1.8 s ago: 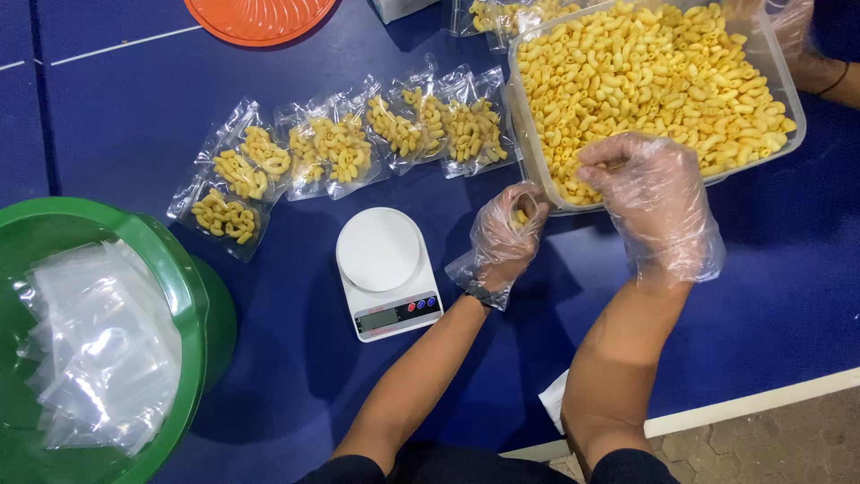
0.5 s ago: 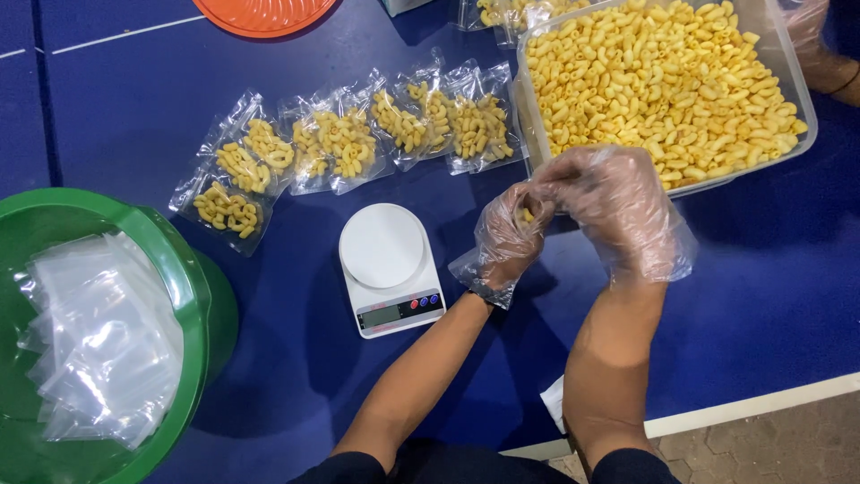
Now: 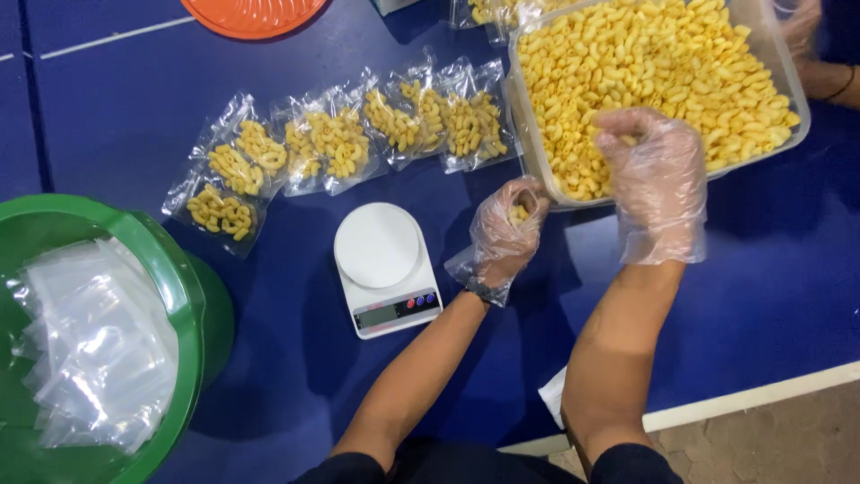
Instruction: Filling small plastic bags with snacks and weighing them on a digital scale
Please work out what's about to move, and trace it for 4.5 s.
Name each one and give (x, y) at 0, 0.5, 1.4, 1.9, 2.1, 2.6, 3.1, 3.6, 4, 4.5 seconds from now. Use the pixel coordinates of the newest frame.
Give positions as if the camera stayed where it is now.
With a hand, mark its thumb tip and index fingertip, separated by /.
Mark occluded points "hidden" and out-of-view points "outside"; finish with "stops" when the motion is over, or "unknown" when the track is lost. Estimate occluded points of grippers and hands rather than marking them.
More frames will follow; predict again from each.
small clear plastic snack bag: (520, 212) (534, 230) (561, 308) (561, 313) (556, 293) (513, 215) (525, 211) stops
pinch of yellow macaroni snacks: (626, 138) (628, 150) (617, 164) (623, 170) (624, 169) (587, 177) (554, 183) (538, 202) hidden hidden
left hand: (546, 201)/(541, 189) (550, 221)/(545, 222) (550, 306)/(555, 297) (541, 313)/(564, 293) (554, 287)/(570, 282) (530, 200)/(527, 190) (544, 198)/(541, 195) (549, 197)/(539, 197) stops
right hand: (595, 134)/(598, 125) (606, 151)/(598, 136) (588, 158)/(595, 145) (589, 158)/(605, 148) (584, 157)/(596, 140) (569, 174)/(583, 157) (579, 194)/(548, 175) (536, 203)/(535, 199) (589, 149)/(614, 104) (579, 153)/(580, 137)

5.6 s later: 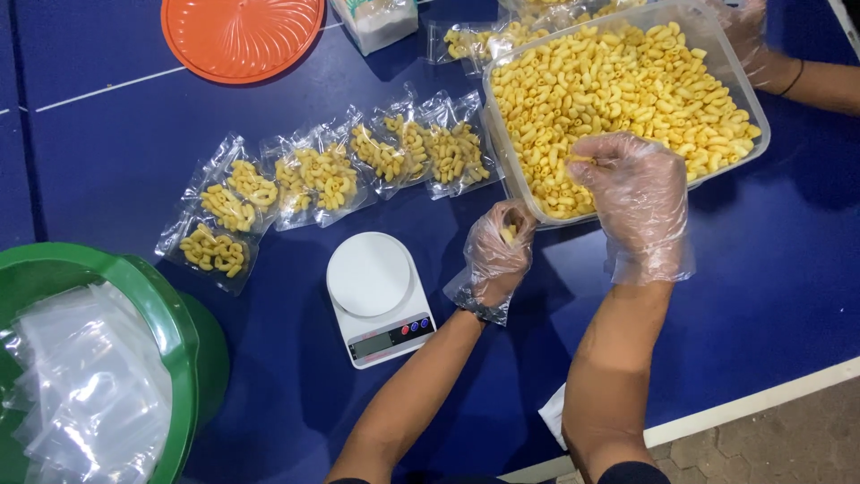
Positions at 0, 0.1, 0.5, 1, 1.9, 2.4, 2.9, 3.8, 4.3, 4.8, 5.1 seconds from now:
pinch of yellow macaroni snacks: (582, 159) (580, 160) (560, 182) hidden hidden (541, 207) hidden hidden hidden hidden hidden
right hand: (561, 164)/(573, 147) (563, 164)/(577, 144) (551, 192)/(556, 168) (537, 203)/(536, 196) (530, 203)/(529, 199) (542, 210)/(534, 192) (528, 213)/(528, 206) (520, 207)/(516, 206) (588, 168)/(627, 119) (571, 171)/(574, 139) (564, 173)/(564, 150)

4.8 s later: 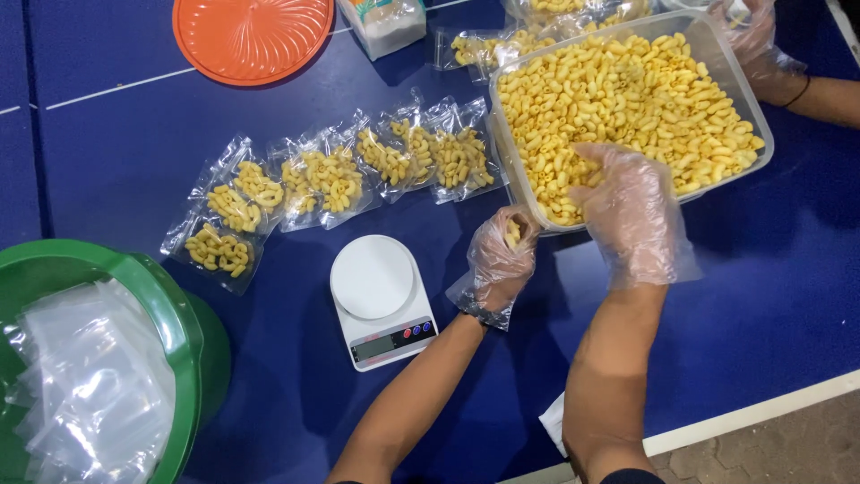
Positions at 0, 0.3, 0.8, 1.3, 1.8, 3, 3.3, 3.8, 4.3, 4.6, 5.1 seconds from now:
small clear plastic snack bag: (513, 233) (514, 233) (514, 233) (513, 233) (513, 231) (513, 232) (514, 232) (514, 232) (516, 233) (513, 229) (487, 263)
pinch of yellow macaroni snacks: hidden (581, 174) (578, 167) (560, 184) (539, 211) (564, 190) (544, 198) (523, 221) (523, 226) hidden hidden
left hand: (540, 219)/(527, 215) (541, 220)/(529, 217) (540, 218)/(527, 218) (537, 221)/(527, 217) (539, 220)/(528, 218) (531, 222)/(528, 216) (537, 220)/(527, 217) (536, 221)/(527, 215) (535, 219)/(529, 215) (538, 222)/(523, 215) (515, 298)/(510, 251)
right hand: (574, 179)/(578, 146) (567, 181)/(568, 158) (569, 174)/(585, 150) (551, 192)/(565, 172) (538, 215)/(537, 194) (553, 198)/(570, 181) (547, 205)/(547, 192) (527, 226)/(529, 215) (533, 226)/(531, 220) (538, 228)/(532, 214) (535, 303)/(531, 247)

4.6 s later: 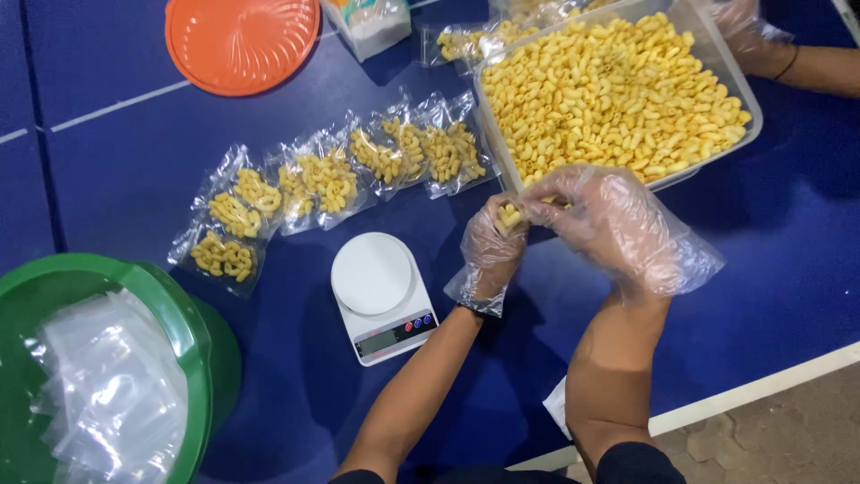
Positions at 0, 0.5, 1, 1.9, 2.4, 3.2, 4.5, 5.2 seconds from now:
small clear plastic snack bag: (508, 218) (480, 252) (454, 292) (467, 306) (440, 311) (418, 326) (424, 276) (451, 270)
left hand: (532, 210)/(517, 204) (509, 284)/(504, 239) (478, 299)/(492, 271) (486, 301)/(493, 250) (438, 300)/(473, 241) (403, 316)/(435, 270) (460, 271)/(467, 226) (495, 280)/(495, 228)
right hand: (528, 214)/(522, 201) (528, 287)/(520, 233) (485, 361)/(450, 301) (488, 366)/(480, 301) (551, 342)/(552, 297) (636, 303)/(651, 279) (608, 182)/(615, 150) (551, 160)/(539, 139)

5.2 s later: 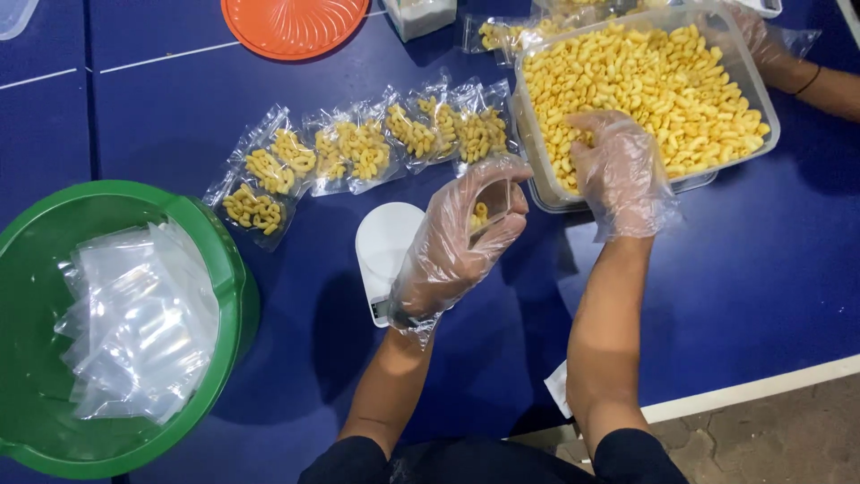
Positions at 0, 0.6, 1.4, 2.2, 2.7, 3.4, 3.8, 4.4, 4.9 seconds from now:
small clear plastic snack bag: (486, 210) (496, 214) (500, 215) (499, 228) (500, 236) (511, 237) stops
pinch of yellow macaroni snacks: hidden (587, 139) (598, 135) (644, 169) (590, 214) (538, 230) hidden hidden hidden
left hand: (527, 220)/(531, 175) (534, 222)/(538, 179) (537, 223)/(543, 179) (538, 236)/(542, 206) (545, 244)/(538, 221) (556, 238)/(555, 227) (556, 243)/(543, 234) (556, 249)/(548, 227) (563, 250)/(545, 229)
right hand: (576, 144)/(567, 123) (568, 143)/(575, 133) (586, 137)/(592, 125) (630, 158)/(656, 168) (584, 220)/(603, 213) (541, 231)/(550, 223) (544, 216)/(563, 219) (641, 121)/(706, 80) (584, 146)/(598, 103)

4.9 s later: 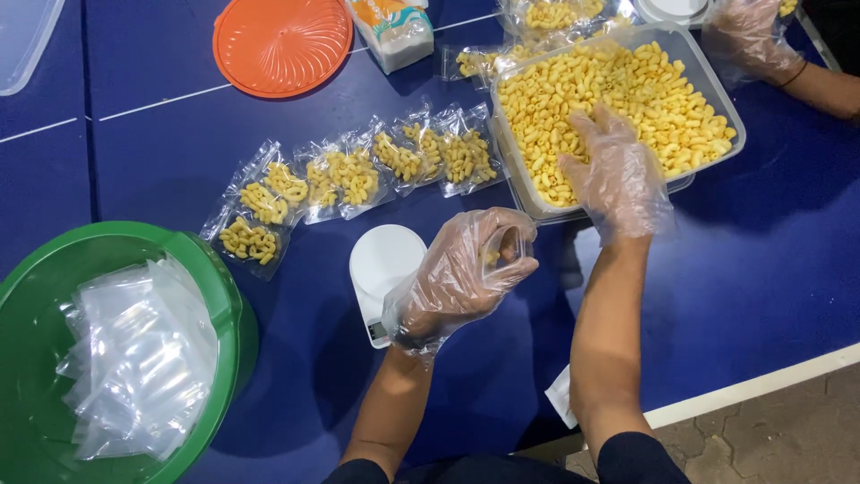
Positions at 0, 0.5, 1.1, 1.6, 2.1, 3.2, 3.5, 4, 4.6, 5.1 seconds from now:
small clear plastic snack bag: (497, 250) (499, 247) (495, 249) (491, 251) (496, 263) (548, 357) (523, 307) (525, 248) (525, 243) (519, 243)
left hand: (544, 260)/(526, 242) (543, 255)/(530, 234) (541, 253)/(529, 233) (537, 258)/(527, 234) (542, 276)/(532, 251) (566, 352)/(557, 337) (543, 303)/(533, 290) (544, 240)/(533, 239) (545, 235)/(537, 241) (538, 231)/(528, 237)
right hand: (563, 160)/(572, 120) (578, 159)/(589, 149) (585, 162)/(589, 152) (580, 154)/(589, 139) (591, 147)/(597, 137) (595, 138)/(600, 129) (602, 144)/(602, 133) (591, 148)/(593, 134) (593, 144)/(599, 134) (571, 182)/(584, 175)

